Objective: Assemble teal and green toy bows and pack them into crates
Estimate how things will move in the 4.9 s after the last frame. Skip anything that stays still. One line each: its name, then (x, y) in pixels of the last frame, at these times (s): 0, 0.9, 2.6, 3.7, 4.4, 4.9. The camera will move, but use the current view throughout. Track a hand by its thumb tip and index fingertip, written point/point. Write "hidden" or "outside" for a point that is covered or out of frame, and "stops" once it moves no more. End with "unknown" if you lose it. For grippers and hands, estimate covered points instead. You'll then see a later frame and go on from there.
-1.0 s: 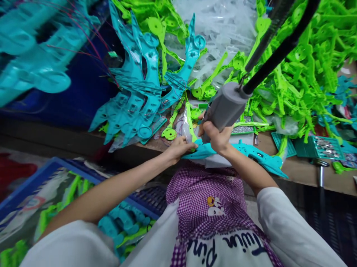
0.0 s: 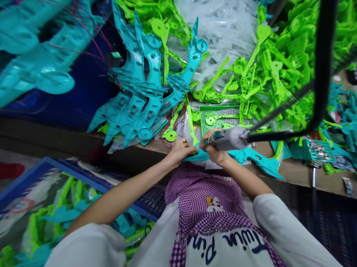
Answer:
gray electric screwdriver: (228, 139) (232, 100) hidden (238, 104) (240, 103) (246, 131)
left hand: (199, 150)/(195, 143) (193, 155)/(189, 140) (191, 155)/(179, 147) (207, 122)/(201, 120) (210, 157)/(211, 144) (211, 156)/(211, 146)
right hand: (203, 148)/(201, 145) (224, 102)/(214, 109) unknown

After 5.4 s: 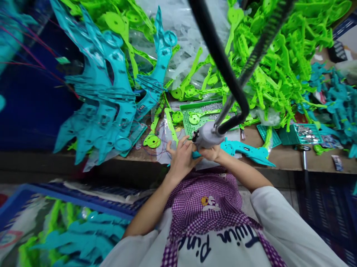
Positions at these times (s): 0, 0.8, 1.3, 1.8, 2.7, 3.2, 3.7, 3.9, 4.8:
gray electric screwdriver: (208, 136) (211, 95) (213, 95) (229, 93) (233, 124) (242, 115) (217, 94) (218, 93) (293, 133)
left hand: (199, 154)/(197, 151) (210, 152)/(211, 143) (211, 151)/(211, 144) (211, 153)/(211, 142) (210, 151)/(207, 144) (211, 152)/(210, 145) (211, 152)/(210, 145) (211, 152)/(210, 145) (216, 152)/(220, 143)
right hand: (189, 152)/(198, 146) (201, 100)/(195, 110) (203, 100)/(197, 109) (217, 99)/(206, 108) (212, 138)/(211, 137) (229, 124)/(215, 123) (204, 101)/(201, 111) (206, 101)/(202, 111) (290, 145)/(255, 128)

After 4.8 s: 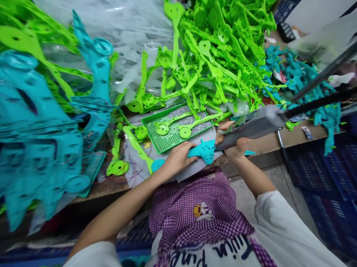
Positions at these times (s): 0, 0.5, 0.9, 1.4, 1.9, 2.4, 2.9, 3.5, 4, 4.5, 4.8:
gray electric screwdriver: (251, 127) (247, 127) (253, 148) (245, 153) (237, 120) (177, 98) (177, 99) (275, 128) (246, 128) (238, 125) (251, 87)
teal toy bow with green limbs: (206, 151) (205, 151) (208, 151) (206, 151) (201, 152) (204, 153) (203, 154) (203, 153) stops
left hand: (196, 158)/(198, 148) (196, 159)/(196, 150) (196, 158)/(196, 149) (197, 159)/(196, 150) (197, 158)/(197, 150) (198, 159)/(197, 148) (197, 158)/(197, 148) (214, 156)/(216, 143) (217, 150)/(217, 143) stops
right hand: (249, 142)/(219, 128) (243, 145)/(215, 132) (242, 164)/(219, 146) (237, 166)/(221, 152) (198, 118)/(187, 120) (167, 104)/(168, 115) (166, 105)/(168, 116) (267, 135)/(241, 121) (238, 137)/(223, 134) (230, 135)/(222, 133) (231, 106)/(208, 106)

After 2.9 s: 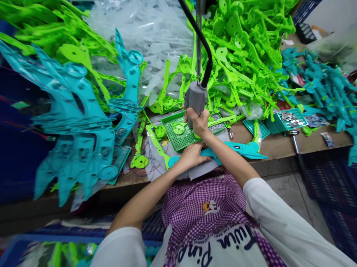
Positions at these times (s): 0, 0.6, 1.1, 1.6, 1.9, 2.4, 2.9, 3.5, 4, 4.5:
gray electric screwdriver: (195, 101) (291, 131) (260, 130) (251, 127) (268, 91) (188, 96) (194, 93) (312, 129) (291, 125) (319, 115)
left hand: (209, 158)/(208, 148) (225, 157)/(228, 144) (228, 150)/(228, 144) (229, 151)/(230, 143) (230, 152)/(229, 142) (230, 151)/(228, 143) (230, 150)/(228, 143) (232, 151)/(235, 137) (246, 150)/(244, 143) (255, 146)/(247, 145)
right hand: (186, 106)/(185, 116) (283, 138)/(255, 124) (252, 138)/(236, 135) (243, 136)/(235, 134) (248, 108)/(224, 108) (181, 103)/(184, 115) (188, 101)/(186, 113) (302, 137)/(277, 130) (285, 132)/(266, 135) (301, 125)/(279, 129)

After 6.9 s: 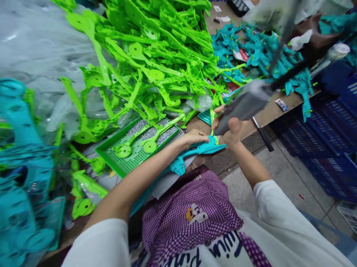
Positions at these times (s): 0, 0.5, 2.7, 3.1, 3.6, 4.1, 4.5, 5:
gray electric screwdriver: (243, 105) (156, 104) (221, 111) (224, 110) (223, 116) (219, 120) (206, 124) (207, 96)
teal toy bow with green limbs: (177, 164) (171, 162) (170, 162) (168, 162) (168, 164) (171, 163) (169, 163) (164, 166)
left hand: (210, 139)/(210, 140) (142, 191)/(139, 180) (218, 173)/(217, 165) (196, 149)/(197, 146) (198, 151)/(198, 152) (196, 154)/(196, 143) stops
right hand: (227, 115)/(210, 116) (146, 127)/(156, 130) (215, 128)/(200, 129) (217, 130)/(192, 125) (215, 137)/(188, 121) (207, 135)/(195, 133) (198, 135)/(194, 137) (180, 119)/(168, 115)

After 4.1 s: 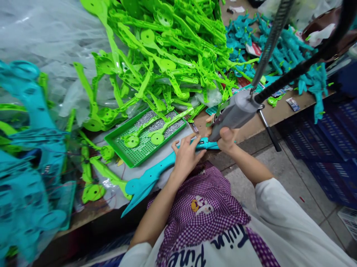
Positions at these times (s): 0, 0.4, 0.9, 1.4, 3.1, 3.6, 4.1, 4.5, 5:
gray electric screwdriver: (233, 115) (217, 119) (229, 87) (102, 104) (269, 119) (263, 123) (259, 125) (263, 123) (263, 123)
teal toy bow with green limbs: (180, 156) (178, 156) (172, 158) (170, 159) (183, 154) (184, 154) stops
left hand: (203, 149)/(204, 138) (201, 149)/(203, 138) (203, 150)/(204, 139) (203, 148)/(200, 138) (225, 148)/(227, 138) (224, 148)/(226, 138) (226, 147)/(227, 138) (227, 143)/(227, 142) (226, 142)/(227, 142)
right hand: (220, 130)/(205, 128) (209, 130)/(203, 132) (198, 111)/(182, 107) (89, 116)/(111, 125) (258, 134)/(239, 121) unknown

